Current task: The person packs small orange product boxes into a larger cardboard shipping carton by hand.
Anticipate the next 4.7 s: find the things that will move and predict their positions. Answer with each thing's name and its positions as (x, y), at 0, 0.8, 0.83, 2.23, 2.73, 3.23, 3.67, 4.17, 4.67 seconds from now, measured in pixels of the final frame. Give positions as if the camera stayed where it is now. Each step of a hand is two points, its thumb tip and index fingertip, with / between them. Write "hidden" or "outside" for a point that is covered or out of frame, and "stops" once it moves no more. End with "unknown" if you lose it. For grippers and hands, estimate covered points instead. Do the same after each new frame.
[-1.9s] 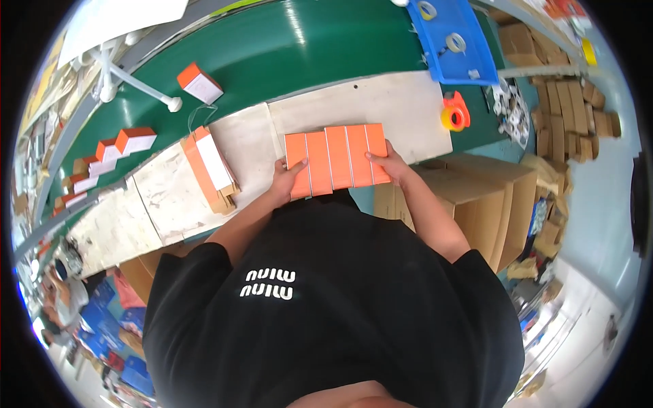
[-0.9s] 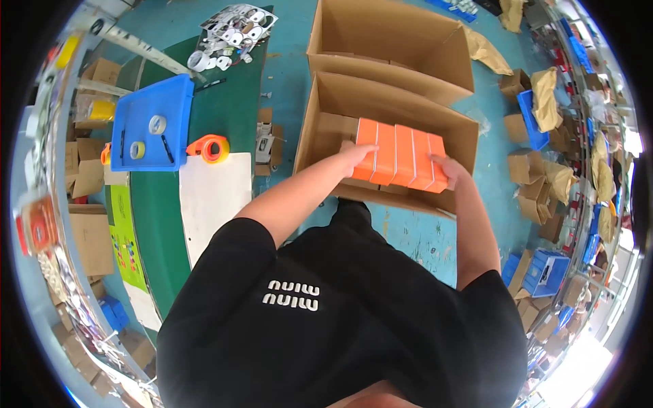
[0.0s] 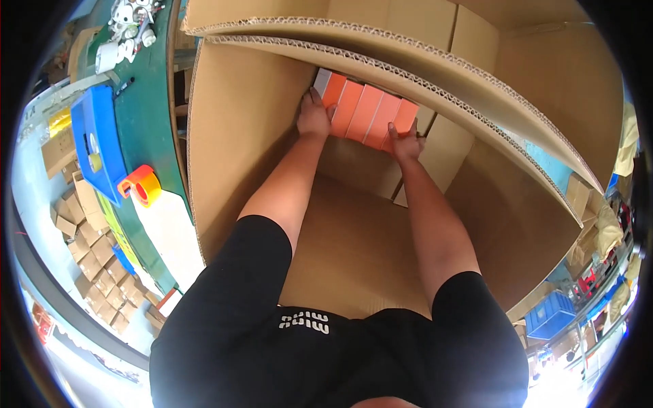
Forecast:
row of five orange boxes: (365, 112) (371, 104) (372, 102) (356, 123) (346, 129) (346, 129) (346, 129) (363, 124) (365, 128)
large open cardboard carton: (367, 189) (367, 189) (367, 189) (388, 200) (375, 204) (376, 201) (371, 201) (365, 207) (352, 208)
left hand: (334, 105)/(314, 86) (329, 102)/(337, 107) (327, 102)/(336, 106) (229, 210)/(233, 175) (243, 228)/(237, 189) (256, 229)/(247, 185) (249, 232)/(239, 182) (258, 229)/(246, 180) (257, 217)/(248, 184)
right hand: (392, 129)/(421, 125) (385, 141)/(406, 125) (384, 139)/(406, 122) (387, 129)/(403, 114) (336, 159)/(339, 156) (334, 138)/(330, 133) (360, 146)/(354, 141) (401, 135)/(410, 131) (382, 132)/(385, 138)

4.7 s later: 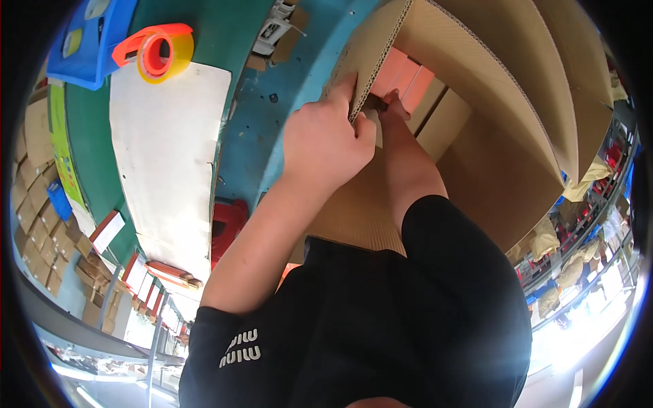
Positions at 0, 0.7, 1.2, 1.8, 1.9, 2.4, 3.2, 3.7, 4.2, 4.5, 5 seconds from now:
row of five orange boxes: (402, 82) (428, 82) (428, 82) hidden hidden hidden hidden hidden hidden hidden hidden
large open cardboard carton: (439, 138) (477, 145) (394, 115) stops
small orange and white box: (107, 231) (107, 231) (107, 231) (99, 226) (101, 266) (126, 242) (172, 190) (168, 207) stops
small orange and white box: hidden hidden (133, 257) (133, 257) (133, 257) (148, 235) (198, 175) (167, 229) stops
small orange and white box: hidden hidden (134, 277) (134, 277) (134, 277) (134, 277) (134, 277) (134, 277) (124, 276) (136, 296) (191, 121)
left hand: (358, 117)/(350, 80) (396, 115)/(356, 71) (173, 222)/(160, 218) (116, 204)/(98, 194) (125, 234)/(101, 222) (126, 251)/(121, 261) (190, 169)/(180, 157) (123, 254)/(117, 262) (129, 253)/(117, 251) (140, 274)/(120, 258) (228, 293)/(223, 283)
right hand: (397, 91)/(395, 97) (411, 106)/(406, 107) (494, 146)/(496, 144) (263, 183)/(233, 120) (187, 239)/(133, 198) (162, 205)/(158, 179) (220, 152)/(215, 128) (298, 119)/(303, 84) (205, 173)/(175, 146) (164, 241)/(142, 212) (211, 77)/(234, 56)

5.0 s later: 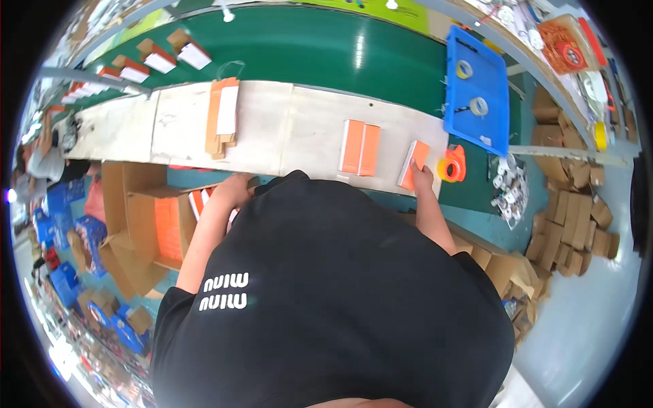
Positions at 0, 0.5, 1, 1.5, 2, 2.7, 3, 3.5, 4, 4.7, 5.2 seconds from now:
small orange and white box: (413, 165) (383, 146) stops
small orange and white box: (191, 52) (191, 52) (191, 52) (230, 33) (238, 31) (267, 120) (276, 123) (274, 123) (283, 136) (275, 136) (270, 137)
left hand: (253, 189)/(250, 178) (232, 118)/(229, 113) (195, 42)/(187, 48) (236, 50)/(229, 44) (246, 49)/(239, 37) (269, 144)/(279, 115) (275, 145)/(275, 120) (278, 141)/(281, 121) (277, 146)/(288, 125) (275, 132)/(282, 112) (269, 148)/(284, 122)
right hand: (413, 158)/(416, 163) (396, 155)/(403, 158) (380, 218)/(383, 220) (369, 224)/(371, 225) (366, 229)/(368, 229) (304, 122)/(301, 110) (293, 140)/(298, 136) (297, 123)/(302, 121) (301, 132)/(303, 124) (288, 142)/(284, 124) (274, 154)/(276, 132)

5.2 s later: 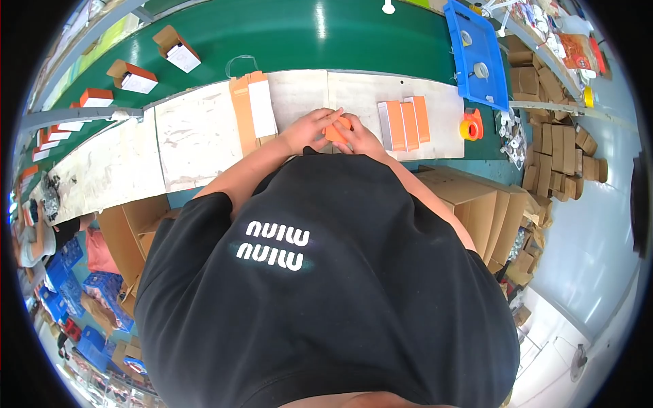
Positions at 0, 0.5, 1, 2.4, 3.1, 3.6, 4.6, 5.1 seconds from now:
small orange and white box: (338, 130) (334, 129) (331, 130) (445, 149) (428, 120) (433, 114) stops
small orange and white box: (180, 51) (180, 51) (180, 51) (217, 38) (384, 109) (377, 131) (375, 134) (370, 136)
left hand: (327, 140)/(344, 111) (326, 140)/(331, 105) (326, 142)/(319, 100) (213, 41)/(198, 29) (363, 121)/(349, 96) (355, 138)/(356, 122) (363, 147)/(358, 122) (357, 148)/(355, 123)
right hand: (335, 146)/(333, 122) (334, 142)/(327, 121) (332, 142)/(323, 120) (468, 156)/(473, 153) (416, 91)/(423, 86) (365, 130)/(354, 111) (369, 144)/(362, 126) (364, 145)/(358, 126)

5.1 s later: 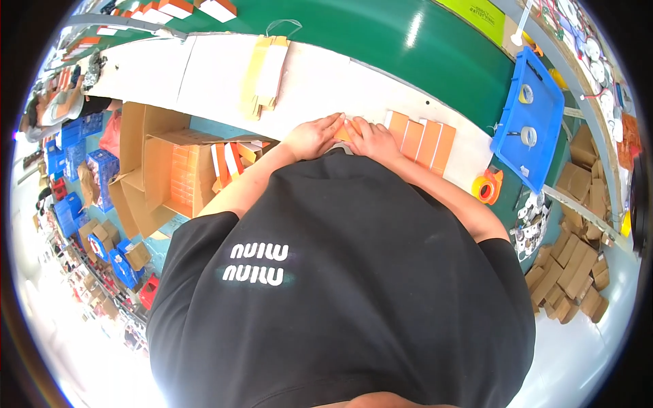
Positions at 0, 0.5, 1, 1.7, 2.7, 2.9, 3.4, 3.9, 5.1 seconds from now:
small orange and white box: (344, 133) (335, 139) (339, 128) (401, 145) (458, 152) stops
small orange and white box: (216, 8) (216, 8) (216, 8) outside (364, 127) (372, 132) (360, 131) (351, 127) (344, 121)
left hand: (337, 142)/(344, 116) (329, 151)/(334, 126) (297, 81)/(299, 74) (242, 1)/outside (341, 117)/(354, 112) (352, 126)/(358, 116) (345, 129)/(366, 118) (342, 128)/(364, 114) (337, 127)/(356, 106)
right hand: (347, 143)/(348, 121) (343, 143)/(338, 123) (354, 147)/(349, 127) (417, 157)/(442, 152) (399, 137)/(399, 124) (366, 139)/(372, 119) (358, 130)/(358, 115) (348, 137)/(357, 117) (344, 137)/(353, 114)

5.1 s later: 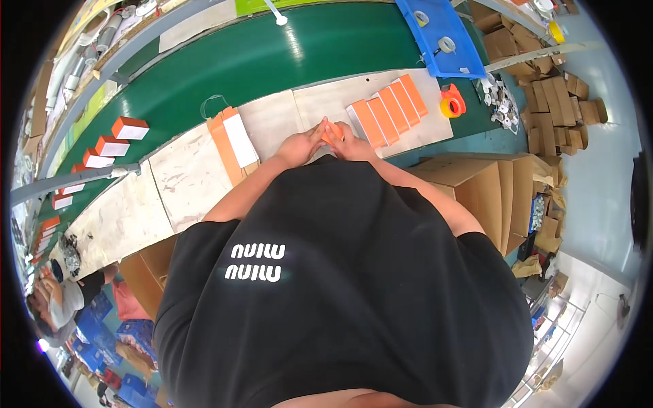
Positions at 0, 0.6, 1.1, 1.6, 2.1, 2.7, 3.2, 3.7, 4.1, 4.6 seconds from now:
small orange and white box: (383, 120) (383, 120) (383, 120) (383, 120) (383, 120) (383, 120) (377, 126) (390, 143) (409, 137) (484, 160)
small orange and white box: (366, 122) (366, 122) (366, 122) (366, 122) (366, 122) (357, 129) (363, 127) (396, 141) (413, 135) (458, 138)
small orange and white box: (394, 109) (394, 109) (394, 109) (394, 109) (394, 109) (394, 109) (390, 116) (405, 137) (423, 134) (495, 169)
small orange and white box: (405, 103) (405, 103) (405, 103) (405, 103) (405, 103) (405, 103) (401, 109) (417, 132) (436, 133) (502, 181)
small orange and white box: (414, 95) (414, 95) (414, 95) (414, 95) (414, 95) (414, 95) (412, 101) (428, 126) (446, 130) (510, 188)
small orange and white box: (332, 133) (337, 136) (337, 135) (335, 133) (358, 130) (418, 86) (408, 97) (413, 120) (430, 122) (514, 195)
left hand: (324, 145)/(325, 120) (329, 146)/(330, 123) (326, 145)/(334, 133) (323, 146)/(329, 131) (323, 143)/(319, 131) (347, 137)/(331, 136) (355, 128)/(344, 135) (356, 130)/(352, 135) (381, 127)/(370, 126) (476, 143)/(462, 140)
right hand: (333, 149)/(328, 127) (342, 153)/(337, 133) (339, 149)/(335, 133) (337, 150)/(330, 130) (367, 131)/(368, 110) (413, 69)/(414, 57) (407, 88)/(407, 89) (420, 118)/(419, 115) (433, 129)/(436, 121) (510, 188)/(507, 186)

